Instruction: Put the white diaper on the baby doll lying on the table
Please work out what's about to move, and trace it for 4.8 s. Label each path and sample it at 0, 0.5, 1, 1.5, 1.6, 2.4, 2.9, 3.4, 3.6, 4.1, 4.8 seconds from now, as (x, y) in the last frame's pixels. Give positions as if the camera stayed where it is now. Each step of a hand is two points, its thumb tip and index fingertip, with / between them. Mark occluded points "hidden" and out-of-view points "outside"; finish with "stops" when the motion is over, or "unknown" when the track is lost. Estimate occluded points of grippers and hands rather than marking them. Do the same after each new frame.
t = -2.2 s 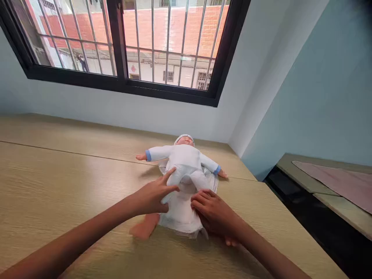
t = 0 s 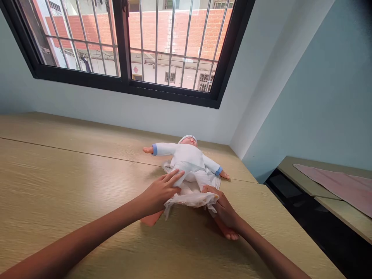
white diaper: (191, 197) (191, 196) (191, 186) (186, 182) (186, 182) (187, 185) (183, 185) (180, 184) (188, 185) (187, 188) (195, 187)
left hand: (173, 198)/(180, 192) (163, 193)/(177, 191) (176, 187)/(178, 193) (178, 175)/(169, 194) (176, 171)/(164, 191) (164, 159)/(167, 179) (176, 179)/(167, 183) (163, 161)/(164, 160) (191, 179)/(198, 163) (186, 190)/(194, 177) (188, 186)/(195, 170)
right hand: (206, 192)/(207, 203) (202, 195)/(206, 206) (203, 192)/(200, 191) (201, 176)/(200, 179) (200, 174)/(198, 176) (203, 186)/(204, 188) (196, 191)/(189, 175) (185, 199)/(190, 174) (184, 199)/(189, 174) (186, 199)/(194, 173) (223, 203)/(220, 197)

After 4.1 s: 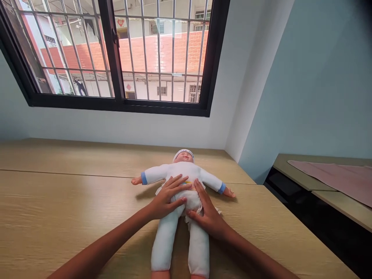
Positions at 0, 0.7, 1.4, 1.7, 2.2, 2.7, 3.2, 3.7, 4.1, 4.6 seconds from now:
white diaper: (187, 198) (194, 196) (183, 196) (182, 193) stops
left hand: (186, 200)/(193, 186) (187, 196)/(193, 179) (208, 206)/(208, 206) (207, 210)/(215, 207) (207, 213)/(205, 212) (207, 212)/(207, 210) (206, 212)/(207, 210) (206, 212)/(207, 209) (206, 212)/(207, 210) (205, 213)/(205, 211)
right hand: (187, 210)/(193, 182) (224, 209)/(221, 203) (217, 219)/(216, 221) (211, 195)/(211, 197) (219, 195)/(218, 189) (212, 212)/(208, 205) (208, 210)/(204, 194) (209, 206)/(207, 203) (207, 205)/(209, 207) (206, 212)/(203, 206)

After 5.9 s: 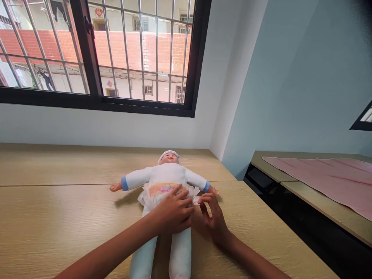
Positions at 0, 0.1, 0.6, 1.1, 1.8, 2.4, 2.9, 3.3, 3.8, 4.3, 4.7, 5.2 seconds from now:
white diaper: (166, 197) (166, 197) (166, 196) (166, 196) (166, 196) (164, 197) (158, 196) stops
left hand: (189, 216)/(188, 216) (190, 216)/(190, 215) (196, 215)/(199, 203) (198, 215)/(199, 205) (197, 215)/(191, 202) (197, 218)/(191, 202) (186, 209)/(184, 202) (185, 214)/(185, 212) (179, 217)/(186, 217) (187, 219)/(186, 218) (190, 217)/(187, 203) (189, 218)/(185, 207)
right hand: (202, 204)/(199, 205) (203, 203)/(199, 205) (203, 202)/(199, 204) (202, 203)/(199, 204) (202, 205)/(199, 207) (202, 203)/(199, 205) (184, 185)/(183, 186) (175, 187)/(174, 190) (173, 188)/(171, 193) (172, 189)/(173, 189) (178, 172)/(179, 174) (173, 187)/(167, 186)

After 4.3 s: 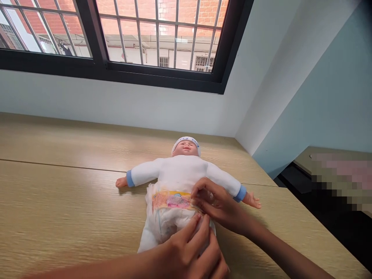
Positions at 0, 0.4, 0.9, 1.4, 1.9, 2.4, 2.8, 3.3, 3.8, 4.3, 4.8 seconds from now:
white diaper: (176, 211) (178, 209) (176, 209) (167, 210) (175, 220) (188, 209) (184, 209) (191, 212) (201, 221) (200, 222) (204, 224)
baby doll in white outfit: (181, 192) (181, 192) (181, 192) (181, 192) (181, 192) (191, 197) (189, 195) (191, 196) (194, 198) (192, 198) (196, 198)
left hand: (218, 256)/(217, 256) (224, 256)/(218, 227) (222, 255)/(215, 233) (145, 199)/(148, 198) unknown
right hand: (194, 200)/(195, 200) (206, 176)/(204, 176) (196, 198)/(186, 193) (159, 260)/(153, 238) (152, 247)/(161, 243) (169, 234)/(170, 237) (160, 221)/(157, 213) (157, 214)/(154, 219) (164, 214)/(158, 221) (184, 195)/(188, 193) (191, 196)/(189, 192)

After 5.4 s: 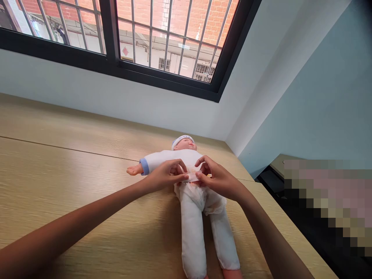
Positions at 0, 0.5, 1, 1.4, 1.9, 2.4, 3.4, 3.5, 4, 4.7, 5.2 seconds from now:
white diaper: (199, 193) (200, 191) (202, 191) (202, 191) (204, 191) (202, 192) (191, 194) (189, 193) (193, 197) stops
left hand: (193, 177)/(187, 177) (193, 178)/(186, 174) (192, 182)/(194, 183) (190, 185)/(198, 187) (181, 185)/(204, 186) (184, 191)/(199, 187) (179, 176)/(188, 174) (178, 173)/(183, 171) (187, 184)/(187, 178) (188, 187)/(178, 185) (186, 185)/(178, 182)
right hand: (197, 174)/(197, 170) (199, 178)/(199, 175) (198, 178)/(203, 176) (197, 178)/(203, 175) (219, 171)/(222, 171) (213, 179)/(219, 182) (199, 186)/(208, 189) (200, 181)/(206, 183) (202, 185)/(201, 180) (197, 184)/(201, 184) (197, 182)/(204, 184)

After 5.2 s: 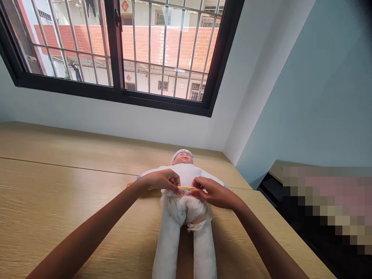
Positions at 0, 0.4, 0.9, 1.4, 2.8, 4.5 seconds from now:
left hand: (182, 194)/(174, 192) (182, 193)/(170, 192) (184, 193)/(183, 188) (179, 191)/(179, 188) (186, 193)/(176, 193) (174, 171)/(176, 172)
right hand: (192, 191)/(199, 193) (191, 192)/(197, 192) (193, 191)/(202, 193) (196, 193)/(205, 197) (191, 193)/(201, 195) unknown

